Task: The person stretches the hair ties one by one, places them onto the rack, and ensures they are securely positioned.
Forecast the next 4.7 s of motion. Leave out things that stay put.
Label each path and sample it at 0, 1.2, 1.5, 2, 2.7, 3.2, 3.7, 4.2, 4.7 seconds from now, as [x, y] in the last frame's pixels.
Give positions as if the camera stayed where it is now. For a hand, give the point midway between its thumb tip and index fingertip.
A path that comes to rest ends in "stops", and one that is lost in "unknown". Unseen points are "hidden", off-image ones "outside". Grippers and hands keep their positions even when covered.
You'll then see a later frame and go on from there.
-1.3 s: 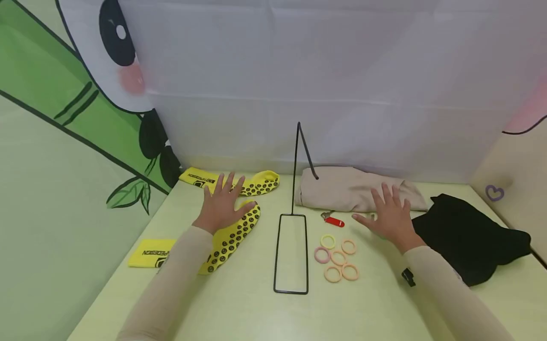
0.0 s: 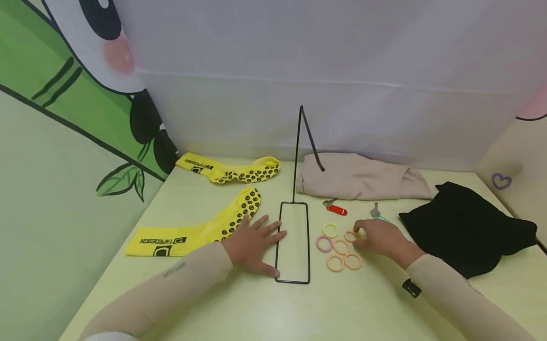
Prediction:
orange hair tie: [351, 236] [315, 154] [309, 139] stops
yellow hair tie: [330, 230] [330, 230] [330, 230] [330, 230] [330, 230] [330, 229] [331, 231] [325, 235] [322, 175]
right hand: [346, 238] [316, 170] [328, 183] [327, 206] [324, 230] [323, 230] [323, 232] [319, 235] [321, 178]

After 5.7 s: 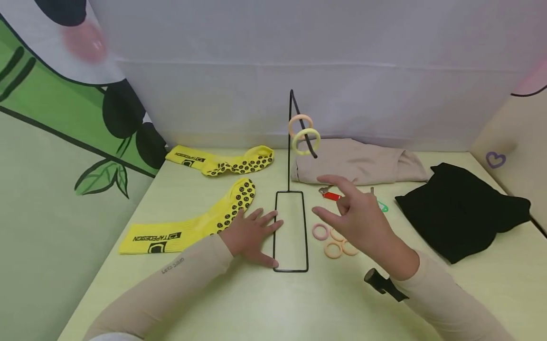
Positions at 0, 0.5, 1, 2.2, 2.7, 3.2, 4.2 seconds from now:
pink hair tie: [320, 232] [320, 232] [320, 231] [313, 235] [316, 227] [318, 160] [308, 148]
right hand: [309, 196] [308, 222] [312, 231] [306, 237] [309, 229] [313, 167] [321, 194]

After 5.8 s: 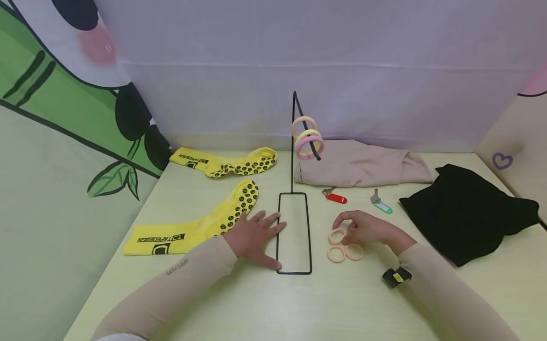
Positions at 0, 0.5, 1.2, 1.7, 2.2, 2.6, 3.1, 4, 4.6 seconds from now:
orange hair tie: [337, 237] [328, 237] [324, 218] [321, 166] [310, 151] stops
orange hair tie: [336, 255] [336, 255] [336, 255] [336, 255] [336, 255] [336, 255] [336, 255] [336, 253] [330, 238]
right hand: [331, 235] [320, 237] [321, 219] [318, 174] [317, 175] [316, 199] [318, 232] [328, 256] [323, 240]

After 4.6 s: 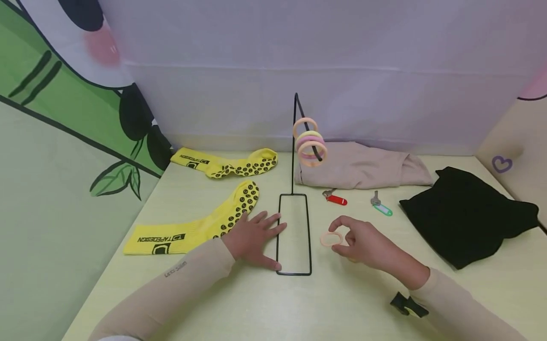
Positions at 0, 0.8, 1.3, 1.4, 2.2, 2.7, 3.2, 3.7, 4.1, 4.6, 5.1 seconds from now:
orange hair tie: [331, 240] [331, 210] [322, 161] [316, 160] [312, 155] stops
orange hair tie: [355, 253] [355, 253] [355, 253] [355, 253] [355, 253] [355, 253] [355, 253] [353, 249] [344, 248] [333, 243] [326, 230]
right hand: [324, 242] [326, 212] [315, 168] [315, 169] [333, 203] [340, 230] [348, 252] [346, 252] [338, 252] [326, 249] [321, 238]

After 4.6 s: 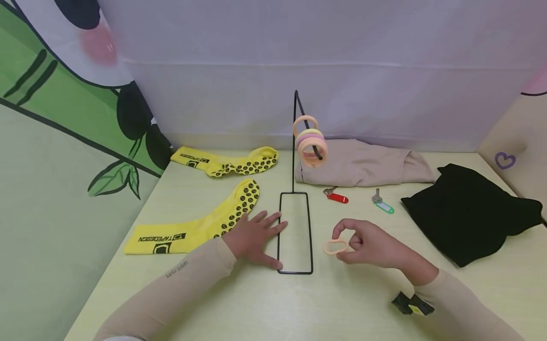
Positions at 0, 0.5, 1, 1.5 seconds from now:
orange hair tie: [335, 246] [328, 235] [326, 214] hidden
right hand: [328, 249] [323, 238] [323, 218] unknown

